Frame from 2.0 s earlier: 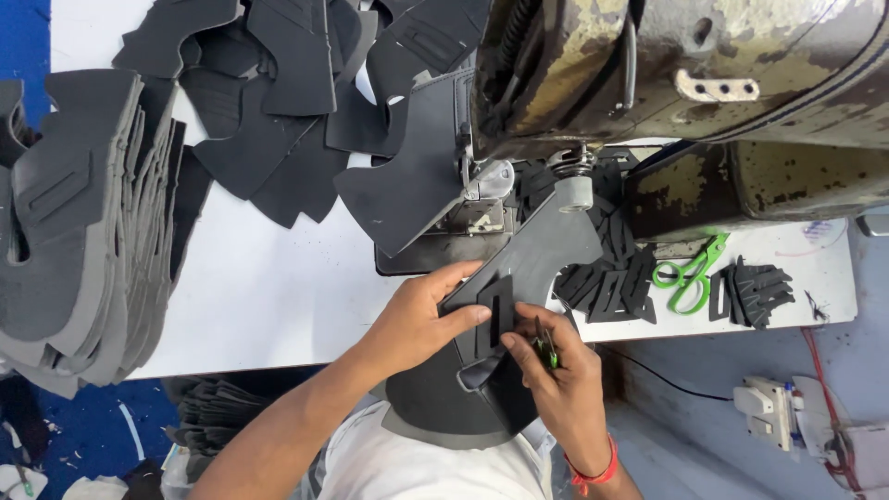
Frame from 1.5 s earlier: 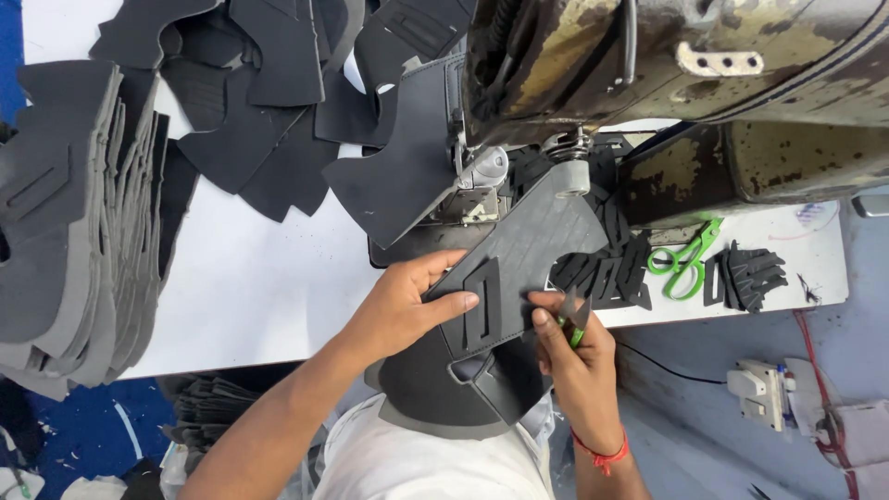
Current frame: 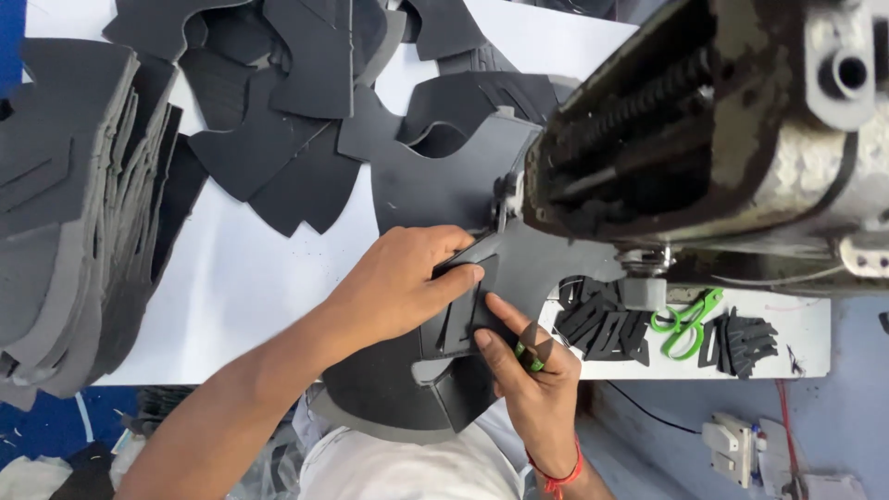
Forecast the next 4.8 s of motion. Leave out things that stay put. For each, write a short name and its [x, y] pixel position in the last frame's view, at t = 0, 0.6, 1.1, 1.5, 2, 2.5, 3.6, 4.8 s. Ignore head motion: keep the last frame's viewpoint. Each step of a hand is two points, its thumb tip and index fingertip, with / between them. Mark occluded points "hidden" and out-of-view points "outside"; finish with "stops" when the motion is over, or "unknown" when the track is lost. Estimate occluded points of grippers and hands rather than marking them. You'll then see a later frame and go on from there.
green-handled thread snips: [532, 349] [544, 301] [537, 303] [544, 275] [560, 270] [583, 458] [481, 408] [370, 269]
black shoe upper with grey border: [458, 319] [450, 295] [449, 290] [453, 274] [462, 244] [489, 208] [512, 250] [477, 237]
black shoe upper with grey border: [444, 160] [444, 160] [444, 160] [444, 160] [444, 160] [444, 160] [382, 185] [229, 110]
small black slotted patch: [463, 306] [467, 270] [463, 248] [470, 230] [475, 190] [453, 179] [471, 189] [444, 217]
left hand: [476, 272]/[468, 261] [479, 233]/[465, 221] [487, 247]/[465, 184] [486, 243]/[470, 163] [469, 215]/[483, 159] [475, 208]/[435, 161] [406, 172]/[432, 214] [300, 257]/[272, 199]
right hand: [482, 338]/[491, 301] [492, 295]/[497, 261] [489, 290]/[517, 265] [495, 266]/[526, 240] [525, 241]/[541, 232] [539, 428]/[552, 423] [447, 405]/[451, 400] [376, 232]/[360, 266]

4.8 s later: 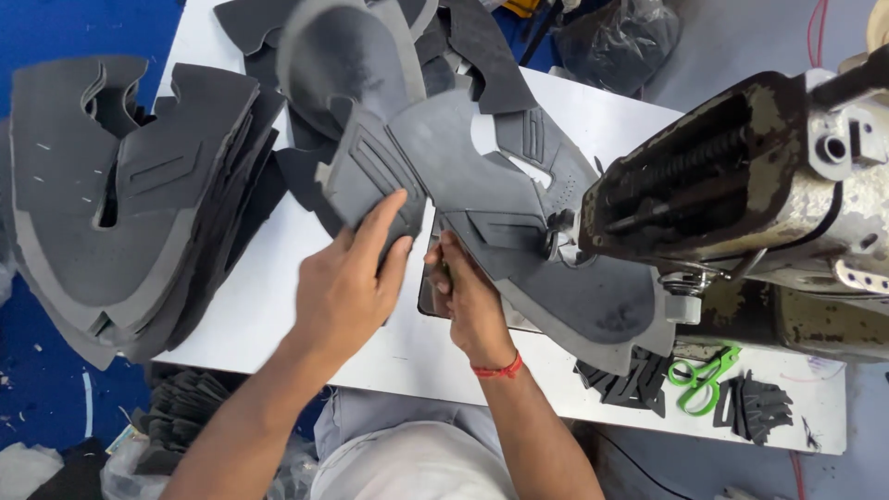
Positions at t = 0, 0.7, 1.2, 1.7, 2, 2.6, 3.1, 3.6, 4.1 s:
green-handled thread snips: [442, 267] [461, 370] [598, 305] [606, 297] [596, 313] [596, 289] [593, 308] [589, 330] [616, 300]
black shoe upper with grey border: [535, 250] [573, 263] [533, 282] [536, 276] [535, 269] [532, 234] [517, 227] [518, 270] [527, 277]
black shoe upper with grey border: [354, 125] [366, 55] stops
small black slotted patch: [507, 232] [524, 229] [528, 269] [535, 263] [529, 257] [541, 222] [539, 246] [538, 273] [553, 274]
left hand: [405, 242]/[396, 192] [522, 186]/[516, 118] [541, 275]/[544, 233] [545, 273]/[538, 224] [541, 286]/[534, 219] [549, 259]/[534, 181] [506, 230]/[470, 249] [515, 247]/[507, 176] [536, 288]/[528, 228]
right hand: [452, 236]/[433, 263] [444, 361]/[443, 320] [562, 288]/[573, 261] [568, 281]/[574, 252] [559, 301]/[582, 265] [572, 266]/[570, 273] [622, 281]/[624, 284] [555, 314]/[579, 272] [588, 289]/[586, 278]

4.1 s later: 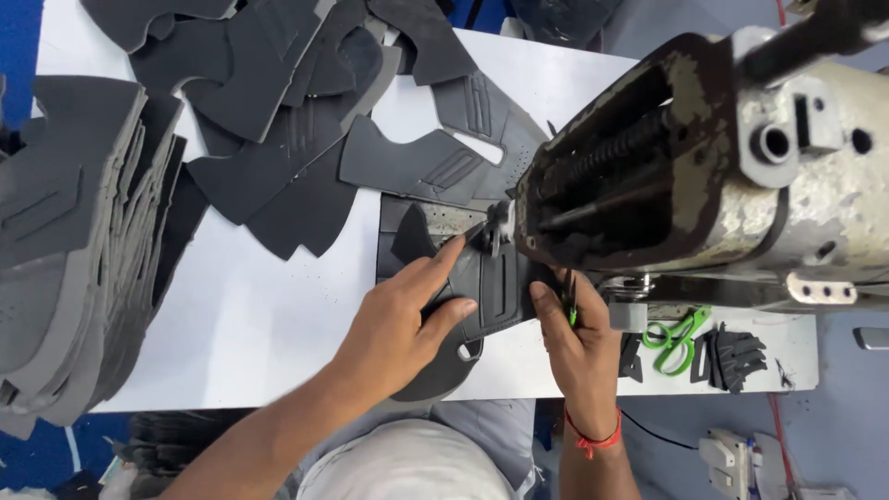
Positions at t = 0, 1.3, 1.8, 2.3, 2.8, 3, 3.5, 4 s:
green-handled thread snips: [569, 300] hidden hidden [568, 330] [533, 344] [556, 329] [556, 325] [565, 289]
black shoe upper with grey border: [465, 292] [440, 245] [459, 225] [475, 262] [468, 265] [453, 268] [451, 266] [461, 227]
small black slotted patch: [496, 282] hidden hidden [500, 274] [498, 289] [494, 289] [498, 276] [498, 226]
left hand: [473, 307]/[458, 238] [495, 201]/[531, 182] [494, 303]/[475, 264] [473, 259]/[465, 254] [458, 305]/[436, 229] [452, 308]/[435, 225] [449, 297]/[441, 212] [459, 243]/[455, 163]
right hand: [538, 292]/[536, 278] [602, 244]/[612, 213] [571, 277]/[578, 268] [528, 324]/[545, 285] [494, 339]/[507, 304] [518, 324]/[531, 289] [516, 313]/[531, 279] [528, 264]/[533, 263]

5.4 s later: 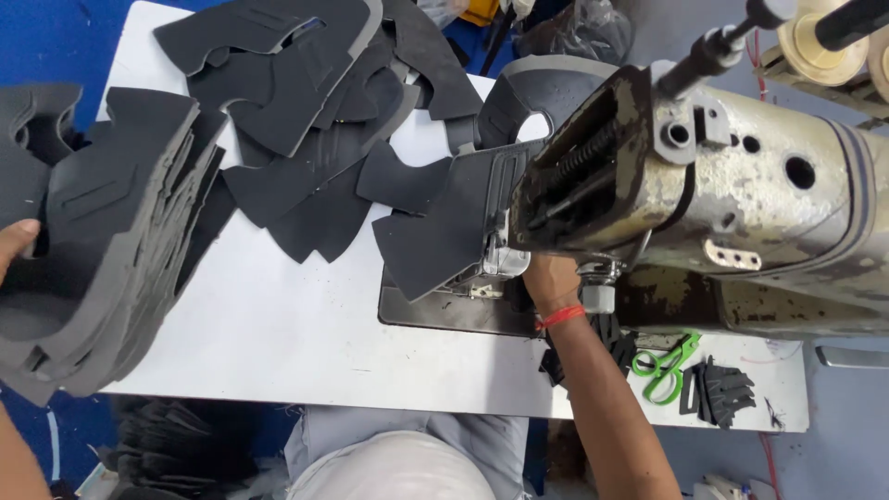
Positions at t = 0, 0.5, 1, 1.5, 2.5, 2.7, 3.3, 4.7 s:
green-handled thread snips: hidden [632, 299] [674, 403] [654, 466] [570, 431] [570, 421] [564, 418] [526, 391]
black shoe upper with grey border: hidden hidden [194, 410] [485, 408] [490, 401] [490, 396] [488, 395] [471, 367]
small black slotted patch: hidden hidden [646, 355] [596, 429] [488, 387] [486, 383] [485, 380] [470, 361]
right hand: [528, 240]/[532, 220] [610, 284]/[604, 278] [639, 382]/[647, 378] [615, 441]/[634, 419] [534, 408]/[541, 394] [542, 408]/[540, 390] [532, 409]/[525, 393] [489, 392]/[490, 355]

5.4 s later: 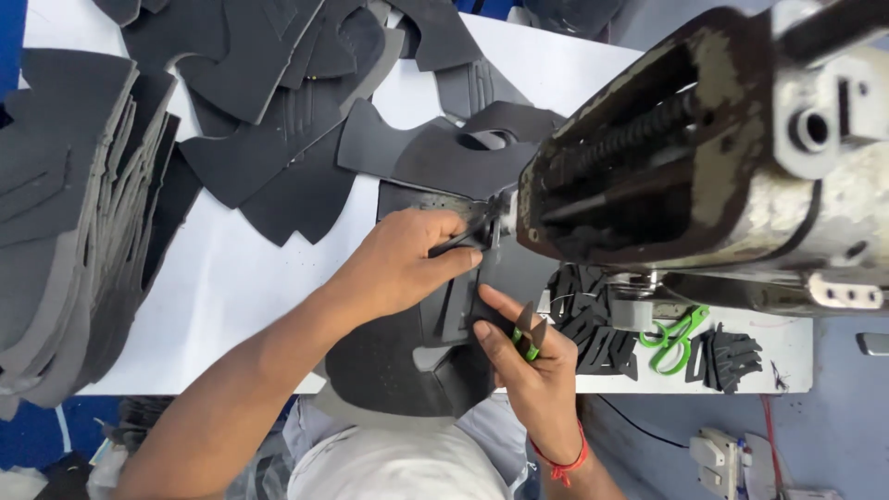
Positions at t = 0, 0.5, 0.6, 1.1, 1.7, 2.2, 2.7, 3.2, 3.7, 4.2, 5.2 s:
green-handled thread snips: [528, 333] [539, 286] [533, 291] [533, 281] [576, 287] [569, 460] [498, 422] [498, 415] [468, 393] [440, 367] [387, 334]
black shoe upper with grey border: [465, 153] [465, 153] [465, 153] [465, 153] [465, 153] [465, 153] [465, 153] [474, 124] [418, 196] [379, 231] [243, 220]
black shoe upper with grey border: [444, 312] [450, 288] [450, 287] [443, 277] [451, 261] [496, 256] [505, 253] [504, 273] stops
small black slotted patch: [504, 147] [504, 147] [504, 147] [504, 147] [504, 147] [504, 147] [504, 147] [462, 194] [420, 240] [378, 286] [167, 252]
small black slotted patch: [461, 296] [476, 238] [473, 234] [466, 227] [461, 188] [445, 191] [446, 198] [451, 239] stops
left hand: [473, 259]/[440, 257] [483, 241]/[465, 190] [492, 249]/[460, 188] [489, 246]/[462, 165] [467, 241]/[473, 193] [465, 215]/[441, 172] [439, 229]/[408, 228] [460, 131]/[438, 116] [373, 274]/[341, 193] [374, 361]/[369, 316] [287, 322]/[288, 332]
right hand: [482, 329]/[485, 291] [489, 288]/[492, 273] [486, 287]/[500, 279] [489, 278]/[515, 268] [545, 262]/[544, 264] [526, 432]/[546, 429] [459, 416]/[466, 407] [459, 416]/[464, 408] [448, 389]/[438, 384] [439, 373]/[419, 370] [395, 302]/[377, 332]

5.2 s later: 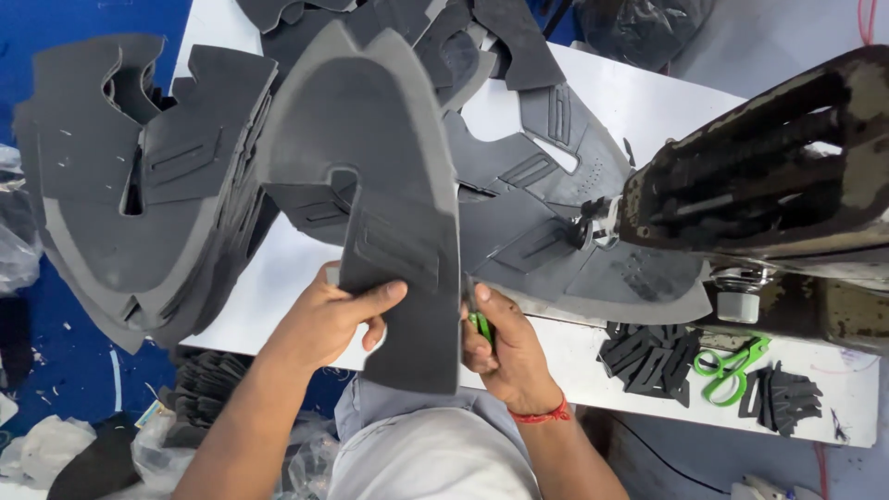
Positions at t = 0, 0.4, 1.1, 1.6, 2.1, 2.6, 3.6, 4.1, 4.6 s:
green-handled thread snips: [475, 314] [489, 363] [619, 325] [619, 302] [624, 280] [662, 340] [647, 294] [644, 283] hidden
black shoe upper with grey border: [375, 194] [389, 135] hidden hidden hidden hidden hidden hidden hidden
black shoe upper with grey border: [569, 250] [569, 250] [558, 276] [563, 254] [564, 219] [520, 272] [545, 277] [542, 257] [534, 242]
small black slotted patch: [532, 246] [532, 246] [555, 269] [559, 244] [571, 202] [563, 269] [586, 258] [584, 222] hidden
left hand: [400, 287]/[396, 297] [349, 256]/[325, 201] [574, 293]/[559, 218] [577, 268]/[563, 200] [568, 210]/[565, 152] [593, 446]/[597, 446] [566, 264]/[555, 204] [572, 226]/[571, 163] [587, 198]/[630, 150]
right hand: [485, 286]/[465, 311] [465, 365]/[470, 358] [587, 312]/[609, 272] [586, 291]/[606, 254] [593, 253]/[591, 269] [637, 312]/[654, 280] [613, 284]/[623, 259] [615, 266]/[611, 267] [680, 241]/[701, 208]

